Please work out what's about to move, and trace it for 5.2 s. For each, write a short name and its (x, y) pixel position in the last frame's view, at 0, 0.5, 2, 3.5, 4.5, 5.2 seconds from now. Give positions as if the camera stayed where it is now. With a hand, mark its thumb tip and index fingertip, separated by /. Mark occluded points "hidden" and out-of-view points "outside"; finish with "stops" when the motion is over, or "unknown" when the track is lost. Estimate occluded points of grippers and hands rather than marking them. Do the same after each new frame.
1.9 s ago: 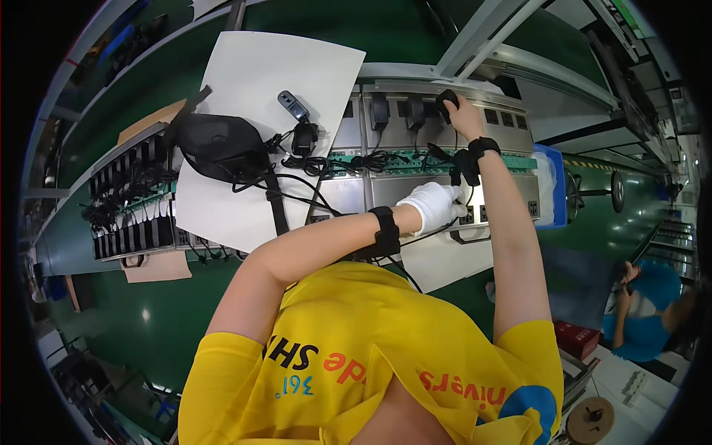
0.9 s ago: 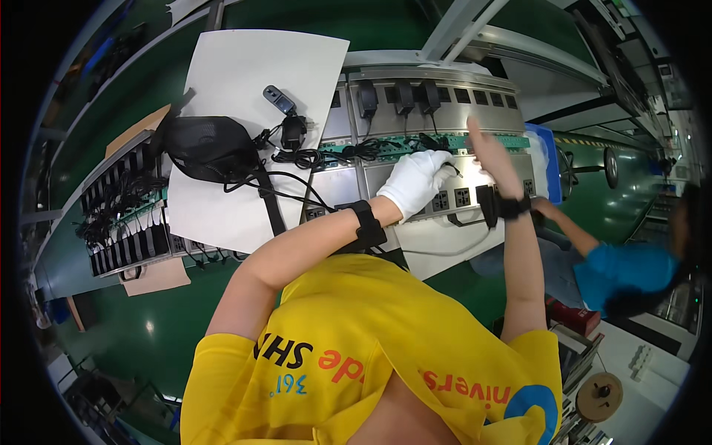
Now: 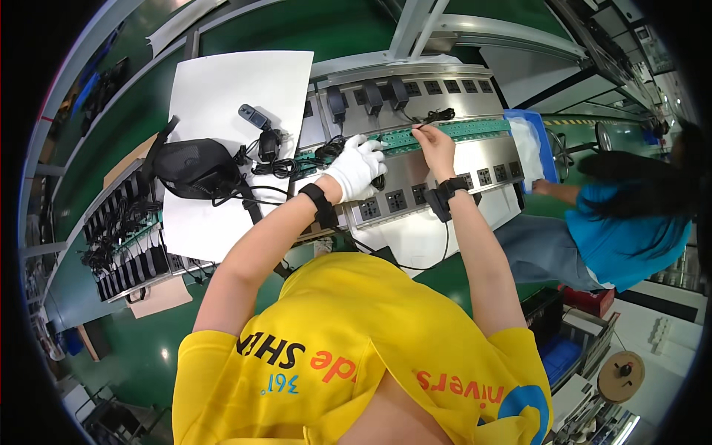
black power adapter with cable: (269, 145) (269, 145) (329, 98) (438, 81) (422, 85) (420, 88)
black power adapter with cable: (254, 116) (254, 116) hidden (215, 161) (229, 227) (292, 202)
left hand: (372, 190)/(380, 172) (374, 191)/(381, 174) (324, 107)/(312, 66) (236, 167)/(211, 149) (244, 237)/(230, 236) (297, 215)/(289, 179)
right hand: (415, 131)/(415, 128) (404, 130)/(407, 129) (338, 99)/(330, 88) (432, 83)/(446, 68) (418, 92)/(432, 75) (307, 220)/(279, 149)

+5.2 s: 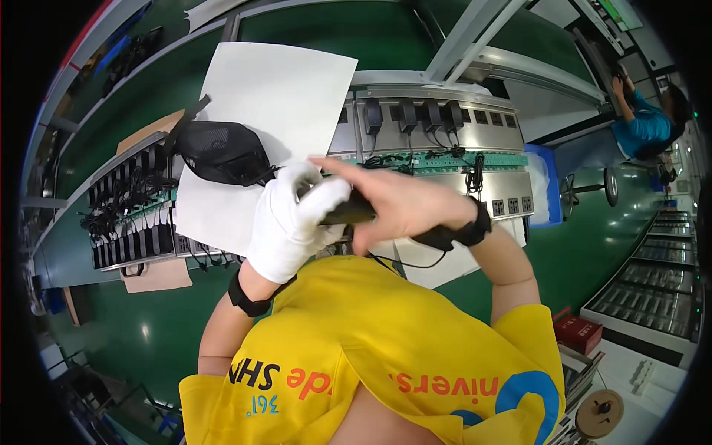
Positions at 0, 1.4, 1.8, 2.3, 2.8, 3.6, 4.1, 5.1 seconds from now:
black power adapter with cable: (347, 207) (477, 113) (475, 111) (472, 115) (466, 123) hidden hidden hidden
left hand: (332, 218)/(338, 183) (314, 244)/(288, 193) (312, 244)/(292, 195) (321, 250)/(303, 202) (292, 308)/(277, 289) (314, 395)/(313, 395) (296, 322)/(297, 323) (292, 301)/(291, 301)
right hand: (347, 226)/(326, 151) (473, 119)/(489, 107) (475, 121)/(482, 102) (468, 128)/(475, 107) (471, 115)/(487, 101) (294, 304)/(290, 297) (331, 221)/(330, 214) (326, 209)/(319, 195)

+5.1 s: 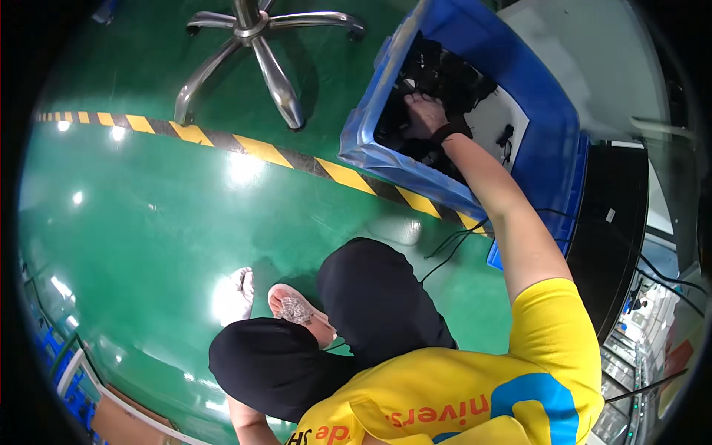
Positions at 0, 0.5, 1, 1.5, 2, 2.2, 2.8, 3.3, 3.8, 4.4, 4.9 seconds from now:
bunch of black power adapters: (421, 113) (421, 113) (407, 108) (434, 111) (547, 116) (598, 177) hidden hidden hidden hidden hidden
left hand: (247, 276)/(245, 274) (248, 277)/(245, 273) (246, 281)/(245, 275) (258, 302)/(252, 293) (237, 430)/(230, 418) outside outside unknown
right hand: (404, 130)/(406, 100) (397, 118)/(383, 107) (398, 120)/(383, 97) (429, 123)/(442, 103) (528, 79)/(561, 89) (551, 130)/(581, 116) unknown

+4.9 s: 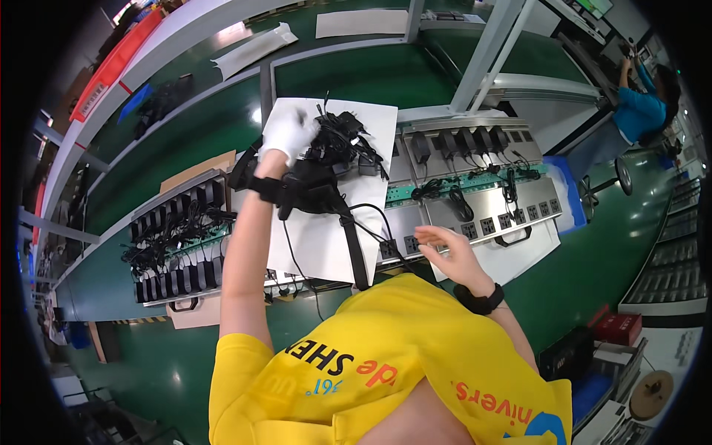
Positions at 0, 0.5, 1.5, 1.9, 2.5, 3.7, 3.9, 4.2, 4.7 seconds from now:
black power adapter with cable: hidden (345, 105) (532, 143) (509, 135) (498, 132) (508, 137) stops
black power adapter with cable: hidden hidden hidden hidden (364, 164) (364, 164) (364, 164) (367, 167) (519, 43)
left hand: (310, 118)/(301, 121) (348, 109)/(345, 98) (420, 256)/(419, 230) (403, 279)/(397, 260) (405, 281)/(404, 262) (410, 280)/(401, 269) (402, 284)/(392, 273) (392, 286)/(382, 277) (396, 279)/(388, 271)
right hand: (423, 249)/(418, 230) (436, 199)/(414, 196) (525, 139)/(522, 140) (501, 132)/(507, 132) (495, 136)/(504, 130) (492, 113)/(488, 104) (397, 133)/(390, 126) (374, 163)/(365, 151) (508, 65)/(520, 53)

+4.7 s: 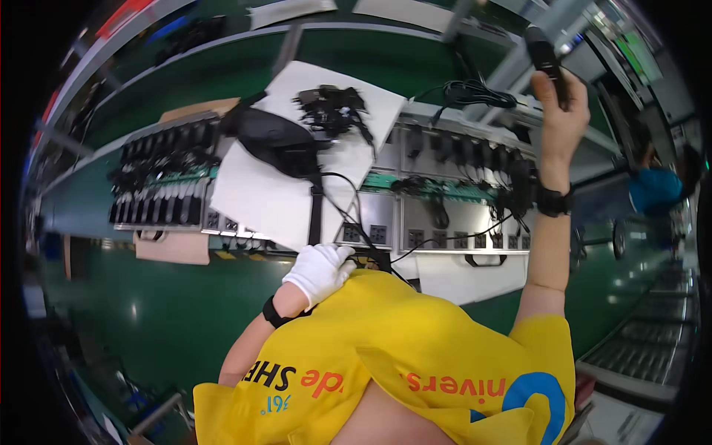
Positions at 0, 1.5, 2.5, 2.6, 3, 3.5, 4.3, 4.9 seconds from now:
black power adapter with cable: (543, 56) (524, 163) hidden hidden hidden hidden (527, 165) (527, 165)
black power adapter with cable: hidden hidden (332, 125) (338, 130) (333, 111) (322, 170) (560, 184) (536, 165)
left hand: (351, 265)/(346, 254) (351, 264)/(349, 251) (335, 268)/(327, 262) (333, 269)/(326, 263) (337, 226)/(312, 193) (346, 187)/(318, 150) (341, 219)/(340, 186) (356, 238)/(363, 204)
right hand: (526, 76)/(545, 71) (518, 169)/(528, 153) (328, 127)/(335, 124) (340, 107)/(340, 109) (344, 86)/(328, 103) (334, 204)/(342, 137) (556, 177)/(556, 181) (535, 169)/(544, 162)

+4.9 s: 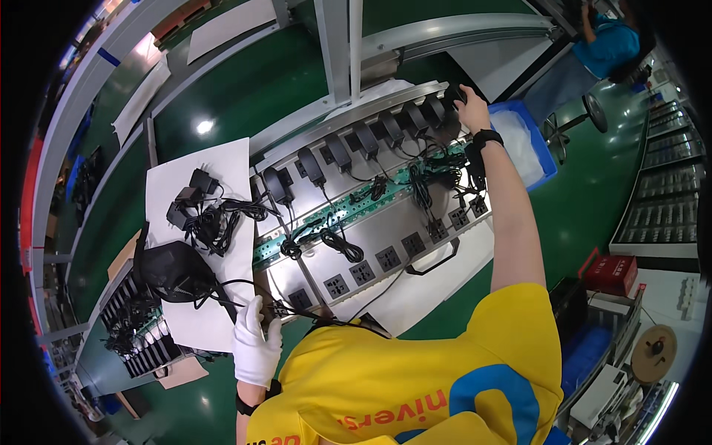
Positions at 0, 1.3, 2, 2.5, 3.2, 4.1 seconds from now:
left hand: (274, 324)/(256, 298) (283, 346)/(273, 325) (353, 302)/(370, 268) (393, 219)/(392, 203) (361, 184)/(372, 171) (380, 177)/(387, 176)
right hand: (455, 102)/(463, 87) (421, 173)/(441, 147) (421, 221)/(419, 223) (452, 185)/(458, 177) (448, 160)/(456, 156) (416, 165)/(415, 179)

